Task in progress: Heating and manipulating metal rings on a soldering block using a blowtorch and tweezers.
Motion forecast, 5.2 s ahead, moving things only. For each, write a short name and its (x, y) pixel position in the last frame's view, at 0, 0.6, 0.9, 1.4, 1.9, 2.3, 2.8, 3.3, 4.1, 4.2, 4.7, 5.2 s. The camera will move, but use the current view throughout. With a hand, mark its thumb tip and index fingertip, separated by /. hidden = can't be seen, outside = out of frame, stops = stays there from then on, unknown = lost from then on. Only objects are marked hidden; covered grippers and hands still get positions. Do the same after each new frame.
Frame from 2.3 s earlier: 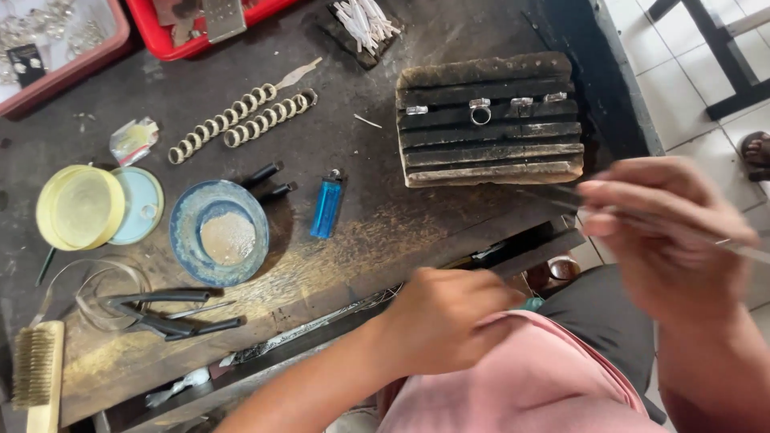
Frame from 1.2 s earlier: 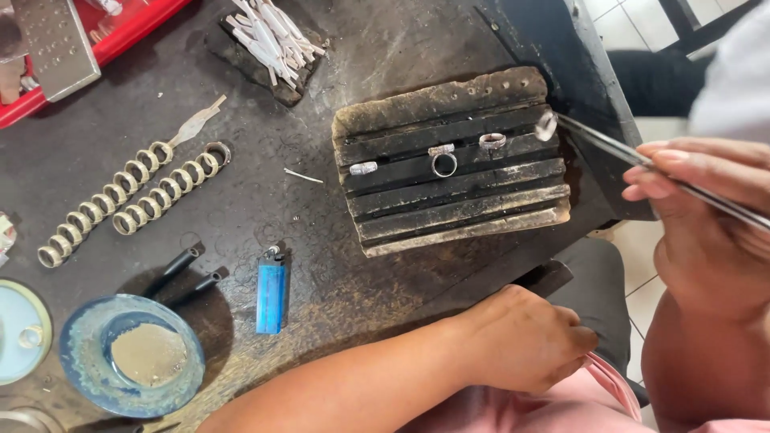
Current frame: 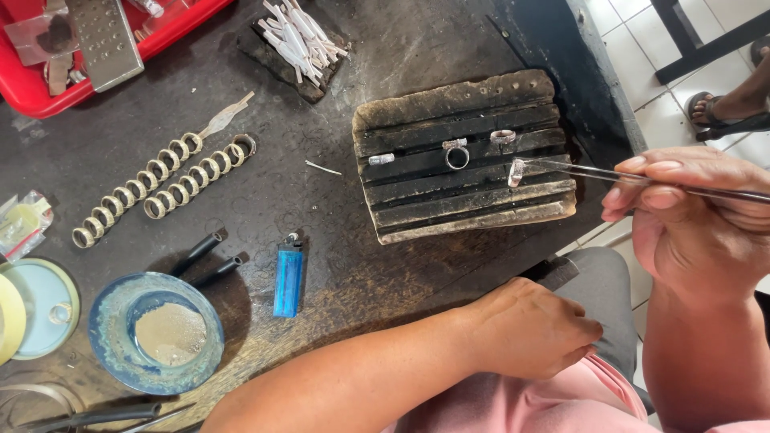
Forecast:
metal tweezers: (647, 182) (649, 175) (621, 209) (612, 209) (604, 203) (605, 196) (542, 188) (319, 200) (520, 201) (511, 211) (501, 202) (516, 166)
silver ring: (516, 172) (517, 172) (490, 195) (472, 190) (474, 188) (476, 190) (464, 189) (286, 197) stops
silver ring: (381, 159) (381, 159) (381, 159) (381, 159) (381, 159) (381, 159) (381, 159) (381, 159) (381, 159) (381, 159) (388, 154) (349, 167)
left hand: (591, 343)/(569, 339) (591, 343)/(570, 340) (591, 342)/(566, 338) (590, 346)/(565, 339) (592, 343)/(567, 340) (592, 344)/(569, 338) (578, 334)/(581, 336) (588, 348)/(589, 339) (575, 346)/(576, 344) (572, 348)/(580, 347) (599, 362)/(588, 359) (566, 293)/(555, 299)
right hand: (658, 193)/(657, 174) (659, 185)/(655, 169) (607, 211)/(620, 200) (606, 214)/(617, 199) (574, 195)/(590, 190) (590, 194)/(605, 188) (590, 207)/(579, 214) (270, 201)/(284, 205) (489, 190)/(498, 186) (471, 191)/(481, 192) (445, 178)/(455, 180) unknown

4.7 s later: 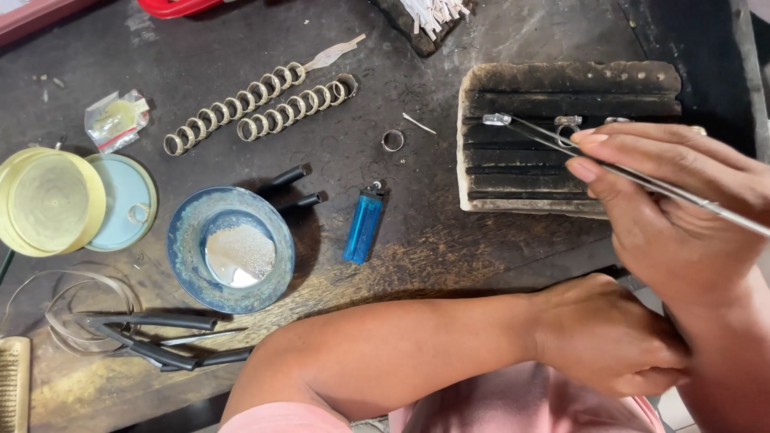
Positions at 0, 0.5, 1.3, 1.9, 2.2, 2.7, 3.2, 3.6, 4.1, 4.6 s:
metal tweezers: (635, 177) (655, 145) (685, 96) (716, 159) (710, 144) (493, 117) (662, 89) (716, 151) (701, 144) (569, 152)
silver ring: (497, 119) (453, 125) (387, 133) (387, 133) (387, 133) (387, 133) hidden hidden hidden hidden
silver ring: (568, 120) (568, 120) (568, 120) (568, 120) (566, 110) (404, 138) (385, 136) stops
silver ring: (567, 136) (567, 136) (567, 136) (567, 136) (567, 136) (567, 136) (567, 136) (567, 136) (562, 133) (441, 152)
left hand: (674, 369)/(654, 366) (668, 288)/(645, 295) (660, 313)/(633, 318) (662, 313)/(633, 318) (665, 314)/(629, 316) (658, 309)/(625, 318) (664, 311)/(636, 313) (657, 308)/(630, 316) (655, 305)/(633, 314) (658, 329)/(638, 320)

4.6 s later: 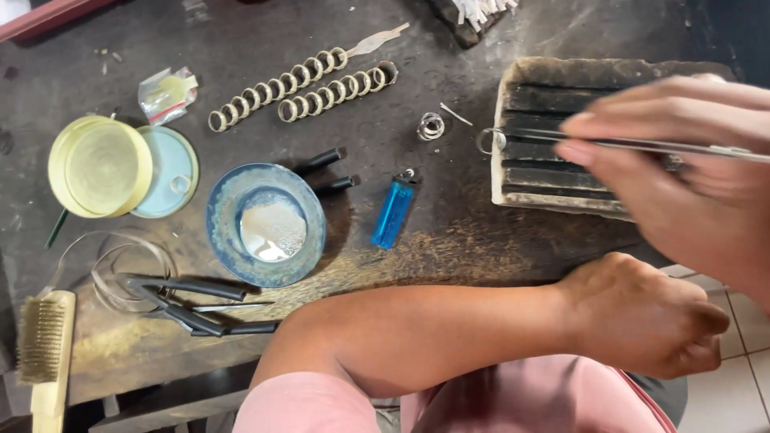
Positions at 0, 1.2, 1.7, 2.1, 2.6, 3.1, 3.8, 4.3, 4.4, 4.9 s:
metal tweezers: (638, 144) outside (729, 131) (560, 113) (598, 96) (478, 202) stops
silver ring: (491, 142) (433, 125) hidden hidden hidden hidden hidden hidden hidden hidden
silver ring: hidden (669, 128) (572, 122) (444, 130) (430, 123) (430, 123) hidden hidden hidden hidden
left hand: (707, 340)/(684, 329) (700, 325)/(676, 330) (712, 337)/(687, 331) (701, 348)/(681, 342) (699, 348)/(680, 341) (670, 403)/(660, 399) (705, 419)/(734, 426) (546, 343)/(528, 361) (440, 313)/(429, 355) (407, 293)/(400, 320)
right hand: (564, 135)/(574, 137) outside (698, 126)/(701, 120) (482, 116)/(494, 122) (491, 107)/(510, 94) (489, 204)/(471, 200) (611, 277)/(558, 232) (607, 332)/(608, 318) (572, 329)/(570, 314) (503, 292)/(474, 276)

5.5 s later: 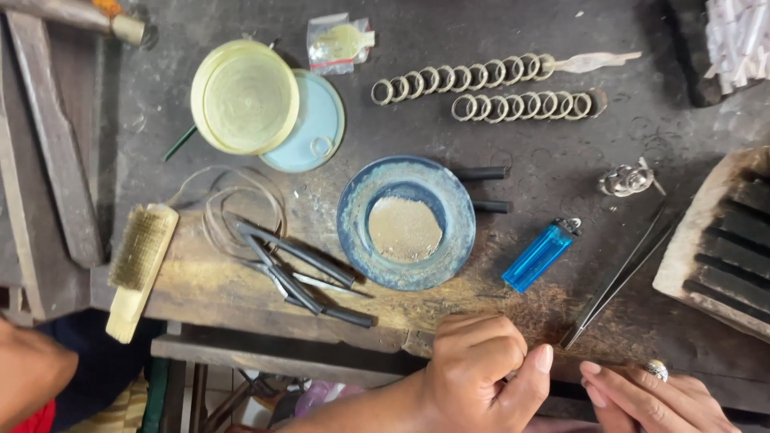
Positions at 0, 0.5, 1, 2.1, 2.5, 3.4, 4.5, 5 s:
pale patterned ring: (463, 108) (463, 108) (463, 108) (470, 110) (469, 106) (640, 309) outside outside
left hand: (546, 346)/(497, 380) (558, 379)/(509, 410) (459, 184)/(461, 202) (443, 101)/(431, 126) (448, 100)/(442, 126) (626, 307)/(624, 313) (656, 345)/(657, 323) (660, 343)/(664, 329)
right hand: (596, 376)/(591, 362) (604, 382)/(599, 376) (604, 392)/(599, 382) (610, 394)/(603, 381) (612, 396)/(604, 381) (664, 393)/(660, 370) outside outside

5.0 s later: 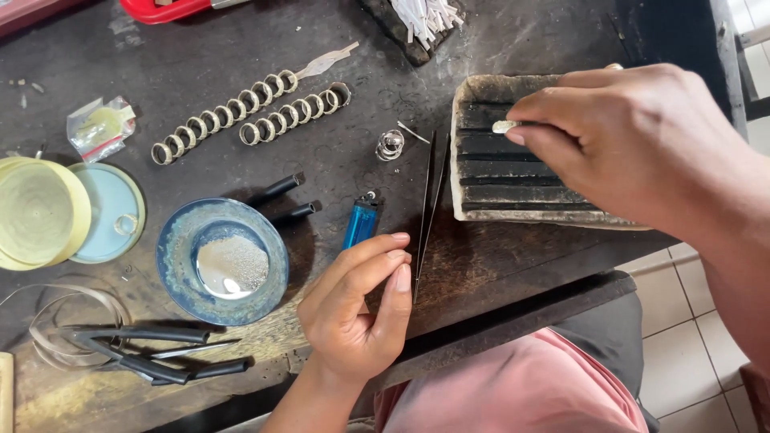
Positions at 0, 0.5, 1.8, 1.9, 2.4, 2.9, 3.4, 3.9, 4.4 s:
pale patterned ring: (504, 126) (486, 130) stops
left hand: (400, 268)/(403, 255) (403, 266)/(403, 256) (403, 267)/(406, 259) (404, 267)/(406, 259) (406, 270)/(408, 259) (235, 284)/(253, 273) (123, 164)/(133, 194) (139, 155)/(149, 171) (137, 154)/(147, 165)
right hand: (520, 128)/(515, 126) (500, 133)/(494, 125) (499, 140)/(499, 121) (501, 141)/(498, 117) (522, 263)/(520, 236) (494, 293)/(490, 280) (491, 294)/(483, 272) (487, 293)/(482, 276) (491, 286)/(485, 276)

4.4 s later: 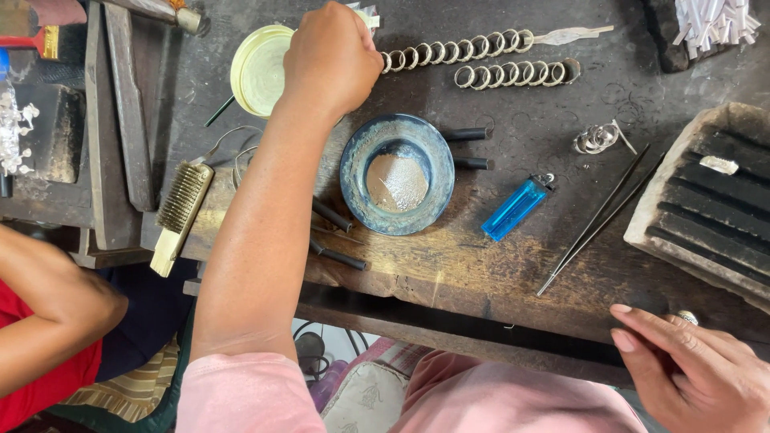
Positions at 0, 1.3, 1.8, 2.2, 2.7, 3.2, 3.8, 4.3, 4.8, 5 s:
pale patterned ring: hidden (601, 247) (609, 251) outside outside outside outside (769, 176) (764, 177) outside
left hand: (365, 57)/(368, 69) (585, 242)/(588, 241) (596, 252)/(598, 245) (583, 247)/(595, 228) (584, 246)/(599, 237) (588, 244)/(602, 235) stops
right hand: (627, 320)/(626, 307) (615, 279)/(631, 259) (605, 264)/(617, 255) outside outside outside outside outside outside outside

